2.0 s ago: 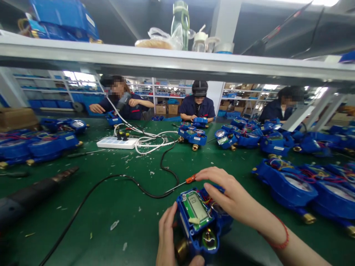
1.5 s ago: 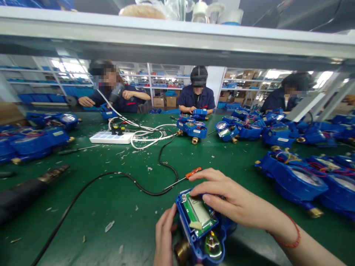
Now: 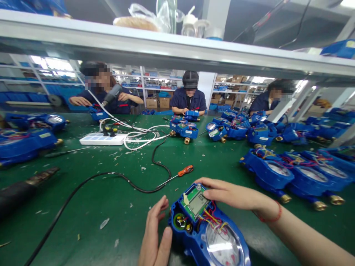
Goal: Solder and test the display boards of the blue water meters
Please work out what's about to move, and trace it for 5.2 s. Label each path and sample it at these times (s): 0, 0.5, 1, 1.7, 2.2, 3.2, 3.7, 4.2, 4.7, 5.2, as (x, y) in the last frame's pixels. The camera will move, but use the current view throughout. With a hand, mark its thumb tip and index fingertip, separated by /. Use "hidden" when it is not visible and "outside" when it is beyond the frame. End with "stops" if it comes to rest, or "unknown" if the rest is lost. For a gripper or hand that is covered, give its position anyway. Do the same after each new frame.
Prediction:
blue water meter body: (209, 233) (189, 248) (185, 256) (186, 256) (184, 252) (186, 256) (181, 258) (182, 263) (181, 262) (181, 261)
LCD display board in blue tray: (196, 202) (188, 216) (186, 224) (187, 224) (186, 223) (190, 228) (189, 232) (190, 236) (188, 231) (185, 236)
screen film with yellow tab: (186, 199) (178, 206) (175, 213) (176, 213) (176, 212) (179, 217) (179, 220) (181, 224) (177, 220) (175, 224)
left hand: (165, 222)/(164, 200) (170, 237)/(165, 202) (171, 249)/(168, 212) (174, 246)/(176, 212) (174, 246)/(168, 210) (175, 251)/(173, 213) outside/(170, 217) outside/(168, 220) (180, 260)/(169, 219) outside/(168, 220)
right hand: (203, 193)/(192, 186) (204, 214)/(194, 199) (205, 229)/(192, 207) (204, 227)/(193, 206) (205, 226)/(193, 206) (210, 233)/(194, 211) unknown

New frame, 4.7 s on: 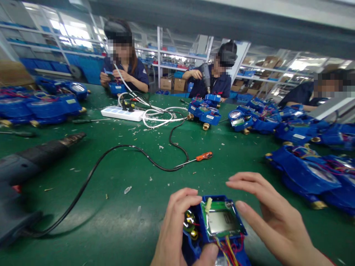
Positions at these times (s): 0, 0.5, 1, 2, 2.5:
blue water meter body: (216, 247) (213, 244) (215, 245) (220, 252) (221, 254)
LCD display board in blue tray: (222, 219) (216, 222) (215, 221) (216, 223) (216, 224)
screen film with yellow tab: (209, 205) (208, 209) (211, 207) (217, 209) (218, 211)
right hand: (238, 202)/(228, 189) (218, 202)/(212, 211) (220, 207)/(214, 212) (227, 213)/(224, 223) (230, 216)/(227, 230)

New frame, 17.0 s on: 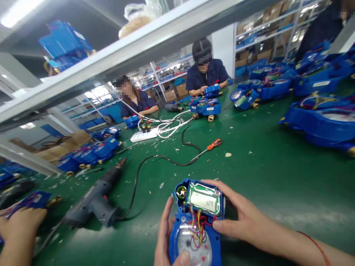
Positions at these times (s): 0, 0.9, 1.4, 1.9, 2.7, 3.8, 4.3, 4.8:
blue water meter body: (195, 228) (168, 212) (169, 219) stops
LCD display board in blue tray: (204, 199) (207, 204) (224, 221) (222, 216) (220, 211) (221, 207) (217, 230) (213, 254)
left hand: (181, 246)/(168, 199) (168, 228)/(157, 199) unknown
right hand: (213, 225)/(202, 185) (209, 221)/(210, 190) (223, 238)/(218, 199) (221, 214)/(219, 195) (208, 196)/(212, 196) (219, 201)/(222, 200) unknown

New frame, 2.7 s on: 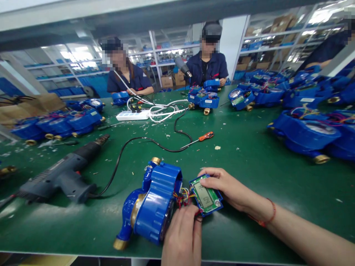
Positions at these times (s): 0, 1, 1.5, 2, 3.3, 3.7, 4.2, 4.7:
LCD display board in blue tray: (206, 195) (209, 192) (201, 212) (193, 233) (178, 244) (177, 240) (178, 240) (166, 222)
right hand: (198, 181)/(199, 182) (207, 186)/(210, 186) unknown

